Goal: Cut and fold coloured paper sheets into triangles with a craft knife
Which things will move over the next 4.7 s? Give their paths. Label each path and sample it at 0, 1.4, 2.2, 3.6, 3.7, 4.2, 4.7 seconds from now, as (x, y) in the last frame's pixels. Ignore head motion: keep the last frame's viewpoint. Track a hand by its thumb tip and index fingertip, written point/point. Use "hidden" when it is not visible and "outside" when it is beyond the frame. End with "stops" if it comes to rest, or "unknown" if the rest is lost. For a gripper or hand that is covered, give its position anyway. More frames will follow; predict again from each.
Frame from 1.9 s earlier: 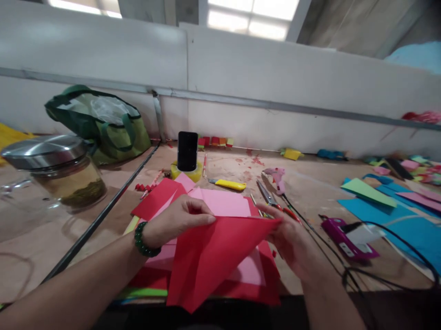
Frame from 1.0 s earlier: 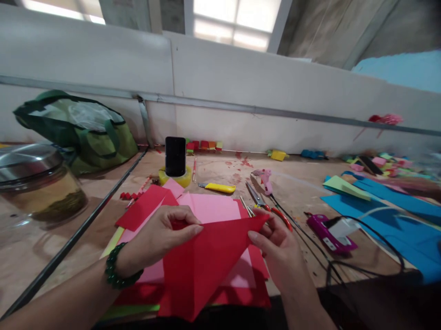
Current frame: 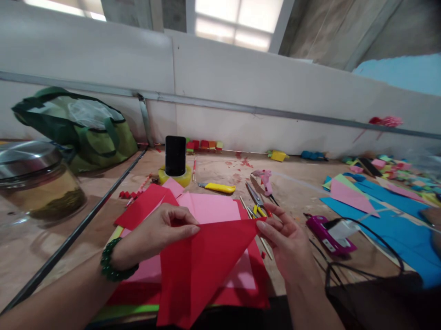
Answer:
red folded paper sheet: (202, 262) (202, 269) (199, 271) (198, 279) (196, 278) (189, 268) (184, 254)
left hand: (200, 229)/(193, 236) (199, 234)/(196, 236) (198, 235)/(194, 239) (196, 240)/(194, 240) (195, 241)/(192, 241) (190, 234)/(186, 236) (186, 223)/(187, 225)
right hand: (259, 221)/(265, 205) (265, 222)/(274, 207) (263, 221)/(268, 210) (246, 233)/(253, 213) (244, 233)/(252, 213) (248, 228)/(255, 211) (231, 222)/(233, 212)

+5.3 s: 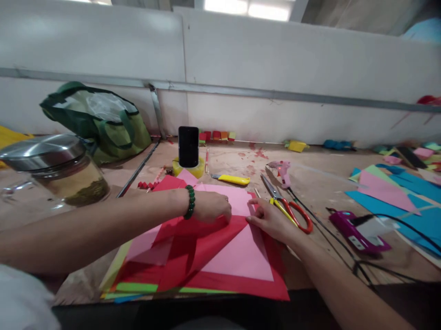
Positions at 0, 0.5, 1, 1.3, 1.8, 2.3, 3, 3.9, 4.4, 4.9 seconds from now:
red folded paper sheet: (196, 246) (210, 222) (204, 238) (203, 238) (205, 240) (199, 241) (223, 228) (226, 234) stops
left hand: (217, 218)/(233, 228) (234, 241)/(233, 240) (208, 282)/(214, 268) (195, 294)/(207, 270) (185, 315)/(196, 283) (179, 314)/(195, 289) (180, 241)/(195, 231) (201, 227)/(186, 236) (201, 232)/(186, 239) (201, 233)/(185, 239)
right hand: (248, 217)/(247, 206) (248, 217)/(247, 205) (247, 216)/(248, 202) (246, 216)/(247, 201) (246, 215)/(248, 204) (214, 221)/(218, 207) (249, 217)/(247, 219) (244, 241)/(263, 259) stops

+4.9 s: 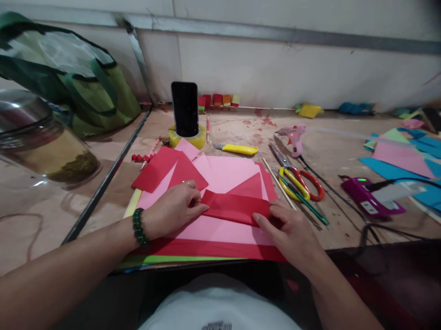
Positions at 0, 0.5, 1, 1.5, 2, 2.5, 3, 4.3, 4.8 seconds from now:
left hand: (208, 205)/(192, 212) (208, 206)/(193, 212) (210, 204)/(192, 210) (209, 204)/(193, 212) (205, 205)/(206, 196) (204, 215)/(231, 220) (173, 233)/(200, 220) (211, 241)/(207, 218) (211, 242)/(204, 218)
right hand: (258, 212)/(275, 229) (262, 217)/(270, 230) (261, 216)/(269, 230) (262, 217)/(271, 230) (266, 219)/(268, 212) (246, 235)/(240, 228) (267, 240)/(254, 234) (223, 242)/(225, 225) (280, 239)/(273, 237)

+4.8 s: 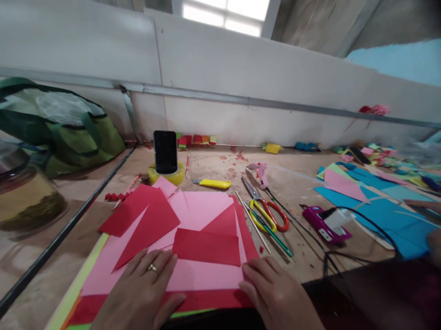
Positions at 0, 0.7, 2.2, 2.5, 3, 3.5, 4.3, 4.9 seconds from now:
red folded paper sheet: (206, 247) (207, 243) (218, 246) (218, 249) (220, 250) (221, 251) stops
green craft knife: (274, 236) (274, 236) (266, 263) (265, 260) (264, 263) (264, 263) (268, 259) (264, 261)
left hand: (179, 290)/(175, 259) (189, 295)/(192, 257) (216, 235)/(212, 234) (223, 247)/(238, 231) (223, 248)/(236, 232) unknown
right hand: (248, 276)/(242, 275) (267, 250)/(265, 245) (277, 265)/(266, 261) (279, 263)/(265, 255) (281, 267)/(265, 259) (281, 268)/(264, 259) (285, 263)/(270, 256) (283, 265)/(266, 256)

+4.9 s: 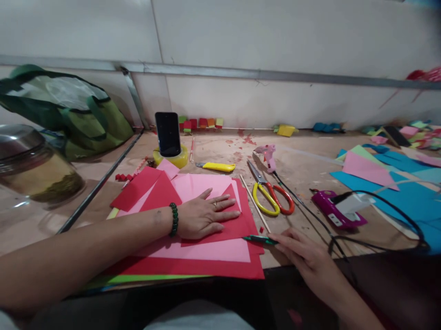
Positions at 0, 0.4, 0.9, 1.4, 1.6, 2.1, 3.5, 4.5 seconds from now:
green craft knife: (263, 240) (263, 241) (258, 242) (258, 238) (254, 239) (252, 244) (229, 245) (233, 235)
right hand: (283, 245)/(267, 237) (281, 245)/(264, 236) (279, 245)/(262, 237) (275, 242)/(260, 234) (273, 242)/(258, 236) (272, 246)/(255, 238) (250, 249)/(235, 243) (260, 244)/(248, 232)

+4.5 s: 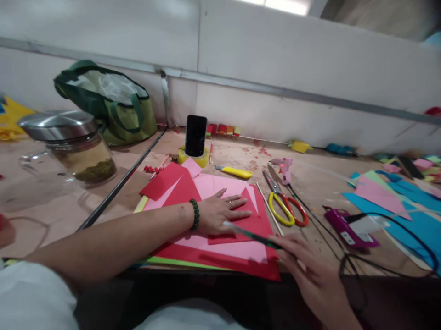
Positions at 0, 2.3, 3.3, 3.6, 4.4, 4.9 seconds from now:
red folded paper sheet: (240, 230) (169, 175) (174, 175) (177, 175) (162, 188) (162, 188)
green craft knife: (255, 237) (290, 236) stops
stack of coloured paper sheets: (203, 241) (203, 241) (203, 241) (203, 241) (208, 217) (210, 200)
left hand: (241, 235)/(252, 213) (172, 181)/(169, 171) (185, 186)/(182, 166) (187, 207)/(188, 171) (188, 270)/(201, 228) (190, 226)/(182, 234)
right hand: (282, 248)/(270, 235) (302, 230)/(302, 223) (304, 231)/(304, 224) (266, 232)/(267, 212) (254, 253)/(242, 249) (260, 230)/(255, 221)

